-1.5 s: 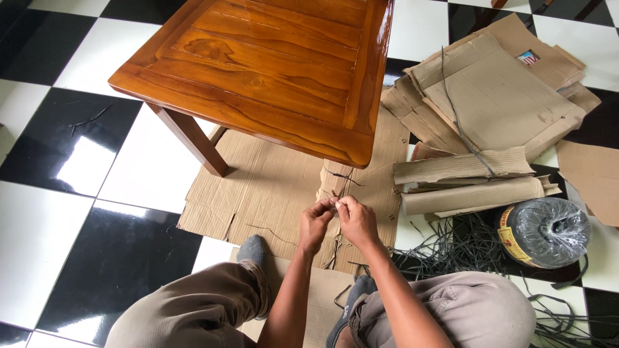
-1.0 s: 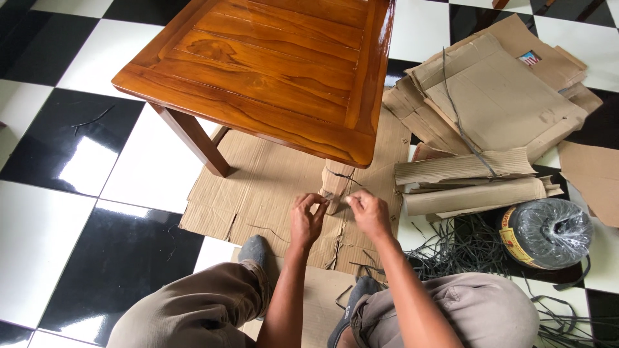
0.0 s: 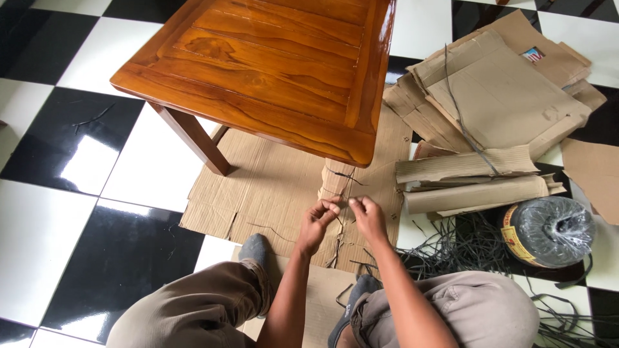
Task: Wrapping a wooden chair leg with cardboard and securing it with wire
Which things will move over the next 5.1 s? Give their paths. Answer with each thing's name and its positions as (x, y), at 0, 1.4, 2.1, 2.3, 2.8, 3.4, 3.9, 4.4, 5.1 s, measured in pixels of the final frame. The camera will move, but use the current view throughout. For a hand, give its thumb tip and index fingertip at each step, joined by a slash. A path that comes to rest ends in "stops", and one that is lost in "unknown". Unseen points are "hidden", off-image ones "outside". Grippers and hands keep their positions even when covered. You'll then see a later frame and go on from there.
left hand: (340, 209)/(339, 210) (341, 207)/(341, 203) (341, 209)/(343, 209) (338, 207)/(337, 207) (335, 204)/(336, 198) stops
right hand: (351, 202)/(350, 204) (347, 197)/(343, 200) stops

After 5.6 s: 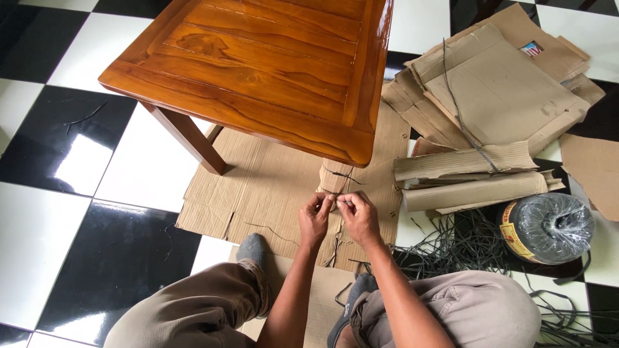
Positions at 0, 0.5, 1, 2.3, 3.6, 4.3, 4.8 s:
right hand: (339, 203)/(339, 200) (347, 199)/(349, 201) (350, 199)/(350, 202) (351, 203)/(347, 208) (340, 213)/(340, 218) (349, 204)/(358, 176) (336, 200)/(347, 180)

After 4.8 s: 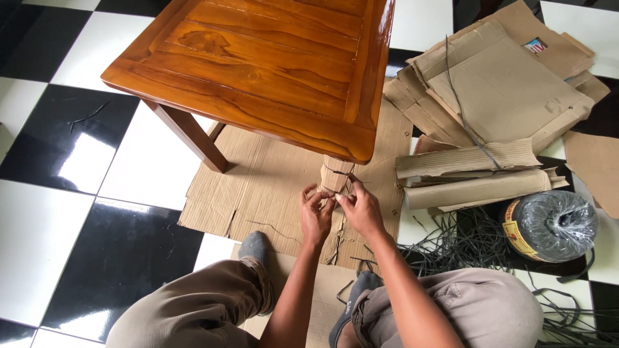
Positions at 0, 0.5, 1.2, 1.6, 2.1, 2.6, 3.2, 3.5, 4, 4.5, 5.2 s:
right hand: (336, 197)/(347, 178) (337, 192)/(348, 178) (348, 193)/(348, 195) (350, 191)/(352, 190) (341, 196)/(334, 194) (342, 196)/(339, 197) (342, 193)/(342, 192) (343, 192)/(348, 193) (345, 193)/(342, 192) (342, 195)/(339, 194) (339, 195)/(339, 195)

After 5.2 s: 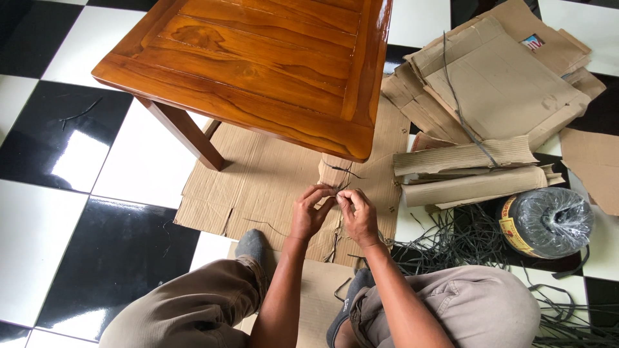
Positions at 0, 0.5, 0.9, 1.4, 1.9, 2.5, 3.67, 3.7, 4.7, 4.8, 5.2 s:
short black tie string: (334, 248) (334, 248) (334, 248) (334, 248) (334, 248) (334, 248) (334, 248) (334, 248) (343, 238) (346, 237) (381, 216)
left hand: (334, 199)/(335, 195) (333, 195)/(332, 195) (326, 191)/(327, 192) (322, 189)/(322, 188) (322, 200)/(317, 176) (327, 202)/(322, 179) (323, 201)/(318, 180) (324, 202)/(317, 180) (341, 245)/(345, 242) (345, 241)/(348, 238) (380, 216)/(379, 210)
right hand: (339, 196)/(339, 196) (340, 196)/(341, 195) (349, 194)/(350, 196) (351, 201)/(349, 203) (370, 209)/(368, 207) (344, 214)/(342, 195) (364, 210)/(365, 199) (366, 212)/(367, 202) (390, 242)/(386, 241) (392, 230)/(391, 222) (383, 212)/(381, 207)

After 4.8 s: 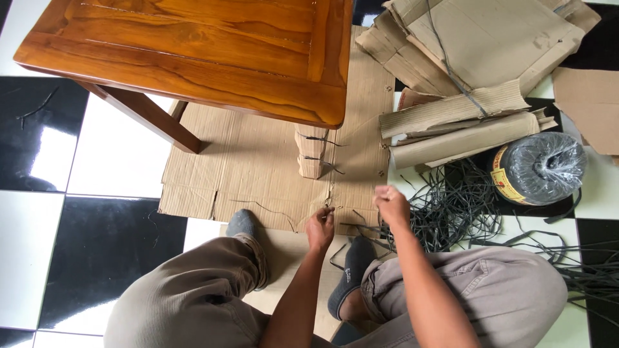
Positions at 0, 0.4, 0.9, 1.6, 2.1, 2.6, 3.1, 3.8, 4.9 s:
short black tie string: (330, 211) (361, 185) (324, 186) (323, 142) (332, 150) (338, 141) (328, 146) (320, 165) (316, 185)
left hand: (332, 214)/(334, 212) (362, 186)/(362, 180) (304, 177)/(303, 179) (293, 150)/(296, 129) (300, 153)/(304, 149) (293, 160)/(285, 151) (290, 152)/(297, 121) (292, 163)/(293, 165) (316, 181)/(312, 183)
right hand: (378, 199)/(377, 190) (364, 181)/(362, 176) (347, 194)/(346, 197) (331, 145)/(333, 146) (337, 148)/(333, 151) (348, 138)/(342, 142) (326, 146)/(322, 144) (330, 162)/(327, 164) (330, 194)/(330, 188)

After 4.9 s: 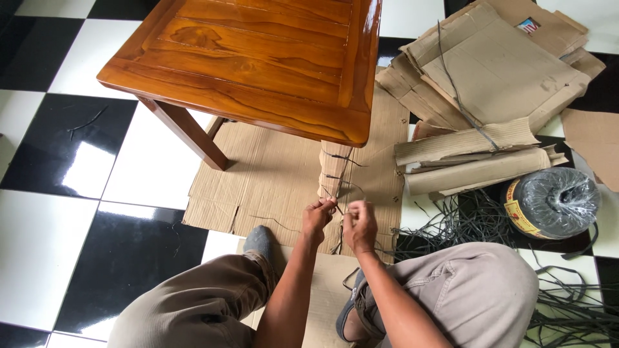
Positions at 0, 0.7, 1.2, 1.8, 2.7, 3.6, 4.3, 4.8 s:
short black tie string: (336, 203) (330, 194) (334, 198) (334, 195) (332, 196) (338, 191) (339, 201) (337, 195)
right hand: (349, 213)/(349, 207) (334, 198)/(332, 195) (338, 199)/(338, 199) (340, 199)/(337, 197) (338, 198)/(336, 197) (352, 190)/(352, 190) (342, 201)/(340, 201) (339, 197)/(339, 198)

